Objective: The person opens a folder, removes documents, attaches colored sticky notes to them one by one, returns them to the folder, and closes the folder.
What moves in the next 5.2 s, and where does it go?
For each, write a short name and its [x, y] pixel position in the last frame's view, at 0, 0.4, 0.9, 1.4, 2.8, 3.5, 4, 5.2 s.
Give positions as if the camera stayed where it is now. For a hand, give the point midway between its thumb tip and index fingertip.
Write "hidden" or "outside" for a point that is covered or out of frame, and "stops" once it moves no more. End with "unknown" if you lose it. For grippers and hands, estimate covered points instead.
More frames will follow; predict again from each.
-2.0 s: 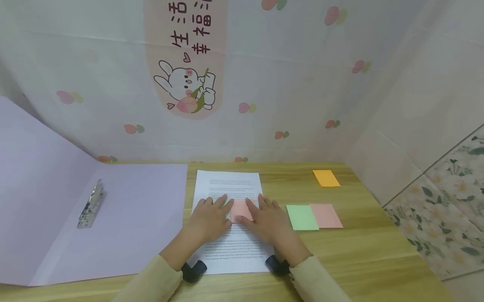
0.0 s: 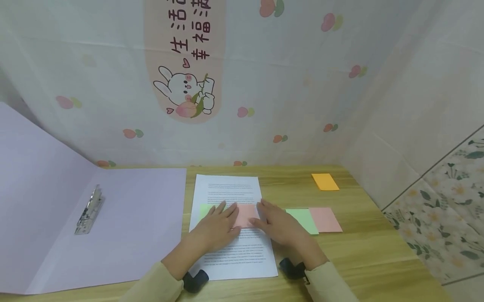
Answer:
orange sticky note pad: [325, 181] [325, 181] [325, 181] [322, 180] [322, 179] [318, 177] [303, 188] [291, 204]
left hand: [241, 220] [250, 219] [256, 223] [259, 227] [276, 262] [276, 261] [276, 263] [273, 261]
right hand: [257, 212] [294, 197] [333, 189] [330, 189] [332, 186] [326, 176] [310, 188] [296, 202]

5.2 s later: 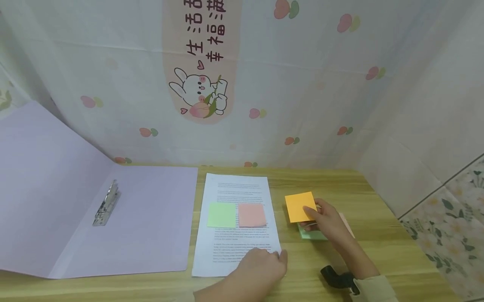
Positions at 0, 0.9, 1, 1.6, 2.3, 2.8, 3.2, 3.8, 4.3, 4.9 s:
orange sticky note pad: [301, 207] [300, 207] [300, 207] [288, 217] [284, 219] [283, 219] [283, 219] [282, 219] [273, 215] [258, 212]
white printed document: [237, 224] [239, 223] [239, 223] [235, 220] [208, 212] [182, 213] [171, 217] [174, 216] [168, 212] [168, 212]
left hand: [281, 263] [270, 232] [264, 228] [231, 219] [173, 229] [144, 236] [128, 244] [145, 235] [202, 222] [265, 212]
right hand: [307, 206] [306, 206] [305, 206] [294, 214] [290, 218] [290, 218] [289, 218] [289, 217] [278, 212] [257, 210]

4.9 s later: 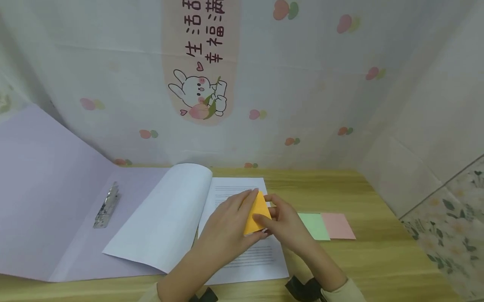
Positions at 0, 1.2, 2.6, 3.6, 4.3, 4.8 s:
single orange sticky note: hidden hidden [252, 202] [249, 201] [248, 204] [243, 196]
left hand: [265, 214] [265, 211] [254, 205] [246, 205] [242, 203] [236, 196]

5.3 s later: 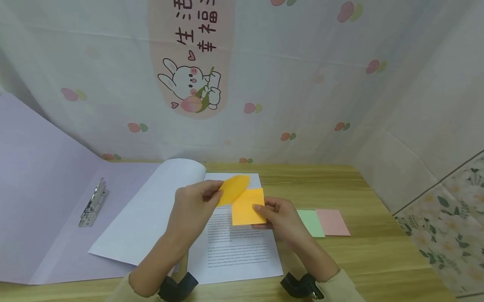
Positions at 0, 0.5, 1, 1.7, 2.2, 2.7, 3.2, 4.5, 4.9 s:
orange sticky note pad: [249, 208] [250, 207] [263, 200] [290, 194] [293, 195] [296, 196] stops
single orange sticky note: [233, 189] [228, 184] [225, 181] [230, 186] [235, 192] [235, 192] [239, 195] [229, 220] [222, 220]
left hand: [225, 191] [221, 185] [218, 184] [224, 189] [228, 194] [228, 195] [232, 201] [216, 218] [210, 228]
right hand: [254, 207] [256, 205] [270, 199] [299, 191] [302, 195] [307, 198] [264, 195] [241, 210] [233, 211]

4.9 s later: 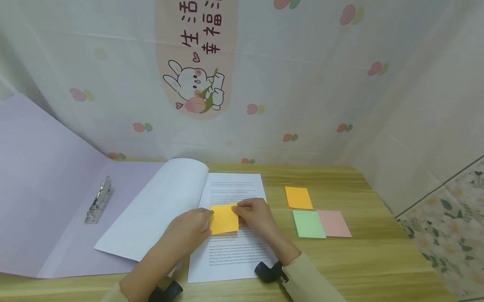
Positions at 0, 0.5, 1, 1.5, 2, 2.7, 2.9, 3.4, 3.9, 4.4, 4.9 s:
single orange sticky note: [224, 219] [224, 219] [225, 220] [226, 220] [226, 220] [226, 221] [220, 221] [230, 211] [222, 221] stops
right hand: [235, 211] [235, 211] [234, 212] [234, 211] [234, 212] [230, 211] [221, 216] [217, 221] [227, 222] [232, 222] [227, 224]

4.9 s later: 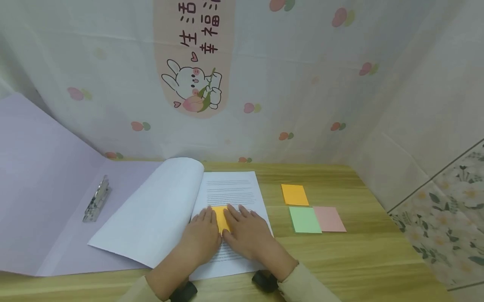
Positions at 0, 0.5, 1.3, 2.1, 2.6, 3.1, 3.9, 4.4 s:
white printed document: [155, 211] [155, 211] [155, 211] [155, 210] [155, 210] [172, 208] [200, 205] [229, 219]
right hand: [226, 221] [229, 220] [229, 218] [247, 239] stops

